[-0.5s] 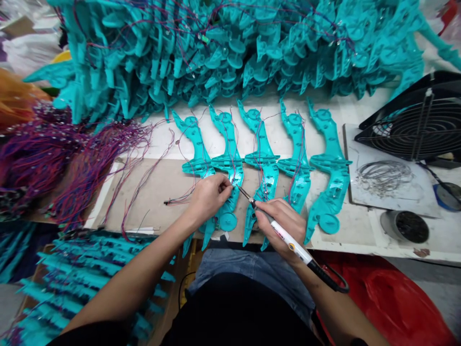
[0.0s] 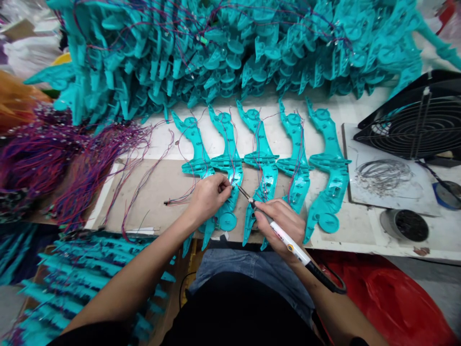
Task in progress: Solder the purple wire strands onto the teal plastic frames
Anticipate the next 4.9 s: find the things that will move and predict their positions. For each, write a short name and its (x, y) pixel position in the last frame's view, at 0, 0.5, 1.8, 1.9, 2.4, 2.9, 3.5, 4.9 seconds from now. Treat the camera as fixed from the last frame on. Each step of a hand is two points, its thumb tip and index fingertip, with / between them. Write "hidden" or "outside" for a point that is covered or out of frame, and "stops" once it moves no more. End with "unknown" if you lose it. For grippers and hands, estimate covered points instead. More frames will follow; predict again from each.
white-handled soldering iron: (286, 239) (291, 239) (286, 240) (284, 240) (308, 249) (313, 250) (287, 241) (307, 244)
right hand: (257, 213)/(253, 205) (262, 214)/(257, 204) (257, 215)/(252, 207) (257, 216)/(252, 208) (275, 217)/(273, 208) (277, 217)/(275, 208) (257, 216)/(253, 208) (276, 214)/(273, 205)

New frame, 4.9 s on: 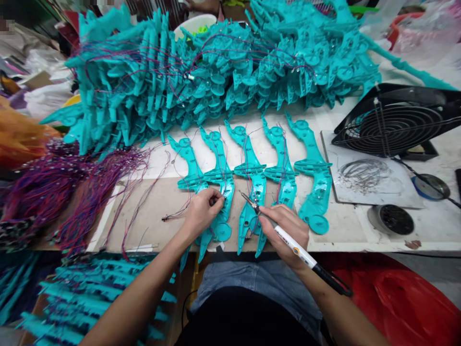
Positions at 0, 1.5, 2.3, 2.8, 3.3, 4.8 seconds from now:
white-handled soldering iron: (291, 243) (243, 205) (412, 253) (373, 270) (272, 243) (313, 244)
small round dark tin: (393, 220) (228, 198) (377, 221) (403, 225) stops
right hand: (263, 217)/(258, 209) (237, 207)/(228, 189) (357, 226)/(413, 219) (353, 247)/(343, 223) (249, 219)/(241, 212) (285, 215)/(280, 206)

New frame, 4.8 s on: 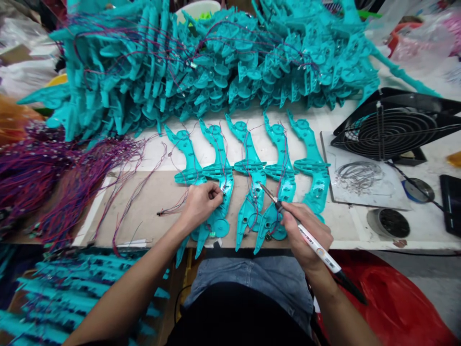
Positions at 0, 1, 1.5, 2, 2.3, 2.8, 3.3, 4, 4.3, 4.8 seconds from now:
white-handled soldering iron: (313, 241) (333, 252) (304, 250) (306, 251) (288, 246) (273, 242) (283, 246) (312, 252) (365, 262) (427, 252)
purple wire strand: (224, 173) (226, 176) (226, 177) (226, 177) (225, 177) (225, 175) (225, 174) (224, 176) (225, 179) (229, 181)
right hand: (285, 213)/(281, 203) (303, 219)/(298, 210) (273, 223)/(268, 216) (274, 222)/(270, 214) (259, 222)/(254, 214) (248, 220)/(241, 211) (257, 222)/(251, 211) (282, 222)/(279, 212) (340, 226)/(335, 213) (408, 221)/(399, 215)

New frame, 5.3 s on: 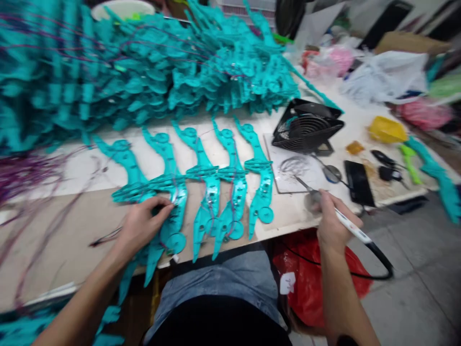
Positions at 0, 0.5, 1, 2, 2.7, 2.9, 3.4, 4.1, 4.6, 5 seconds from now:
white-handled soldering iron: (341, 218) (225, 234) (220, 232) (264, 229) (274, 237) (269, 236) (264, 234) (261, 237) (255, 236) (256, 237)
purple wire strand: (175, 183) (161, 176) (159, 175) (165, 178) (175, 179) stops
purple wire strand: (201, 179) (201, 179) (201, 179) (201, 179) (202, 189) (200, 190) (192, 195) (196, 188) stops
left hand: (173, 205)/(172, 207) (170, 201)/(172, 203) (169, 200)/(172, 202) (172, 201)/(173, 200) (199, 198)/(200, 201) (195, 195)/(195, 197) (181, 189)/(179, 193) (203, 200)/(203, 204) stops
right hand: (323, 196)/(318, 190) (201, 217)/(192, 211) (196, 217)/(187, 213) (246, 210)/(240, 199) (250, 216)/(246, 206) (245, 215)/(240, 205) (241, 214)/(237, 205) (238, 218)/(233, 209) (232, 219)/(226, 213) (232, 219)/(226, 213)

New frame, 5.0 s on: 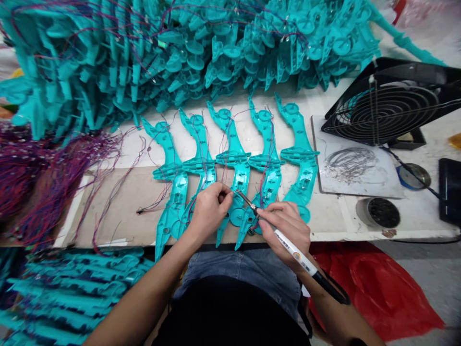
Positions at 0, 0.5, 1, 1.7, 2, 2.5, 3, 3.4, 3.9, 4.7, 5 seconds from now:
white-handled soldering iron: (290, 247) (289, 246) (301, 246) (311, 243) (310, 245) (309, 244) (291, 222) (246, 182) (304, 229) (295, 236) (301, 237)
purple wire strand: (225, 178) (225, 177) (226, 175) (223, 173) (225, 173) (229, 174) (232, 173) (227, 170) (243, 162) stops
left hand: (231, 193)/(230, 197) (230, 194)/(230, 197) (231, 194)/(231, 196) (213, 180)/(213, 179) (225, 185)/(217, 185) (223, 184)/(223, 183) (228, 184)/(230, 183) (233, 187)/(235, 188) (236, 183)/(237, 185) stops
right hand: (262, 219)/(256, 212) (262, 220)/(256, 214) (272, 216)/(265, 208) (282, 214)/(277, 201) (279, 214)/(275, 203) (280, 213)/(275, 204) (263, 206)/(260, 189) (234, 176)/(220, 165) (270, 203)/(267, 193) (267, 210)/(259, 204) (272, 209)/(265, 202)

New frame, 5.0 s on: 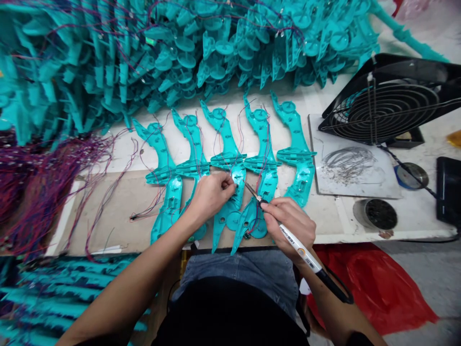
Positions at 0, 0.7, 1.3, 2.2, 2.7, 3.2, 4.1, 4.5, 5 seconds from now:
white-handled soldering iron: (296, 244) (299, 246) (297, 245) (339, 259) (342, 269) (339, 273) (332, 270) (341, 271) (344, 269)
purple wire strand: (265, 164) (265, 164) (265, 164) (265, 164) (269, 180) (272, 174) stops
left hand: (231, 185)/(233, 188) (231, 186)/(233, 188) (231, 185)/(232, 188) (253, 192)/(244, 190) (255, 197)/(255, 198) (263, 194)/(264, 196) (264, 193)/(264, 198) (265, 193)/(264, 198) (262, 198)/(266, 199)
right hand: (267, 214)/(260, 207) (267, 216)/(261, 210) (266, 215)/(261, 208) (305, 219)/(304, 211) (307, 228)/(305, 220) (304, 235)/(302, 226) (301, 235)/(296, 228) (306, 235)/(304, 227) (307, 233)/(309, 220)

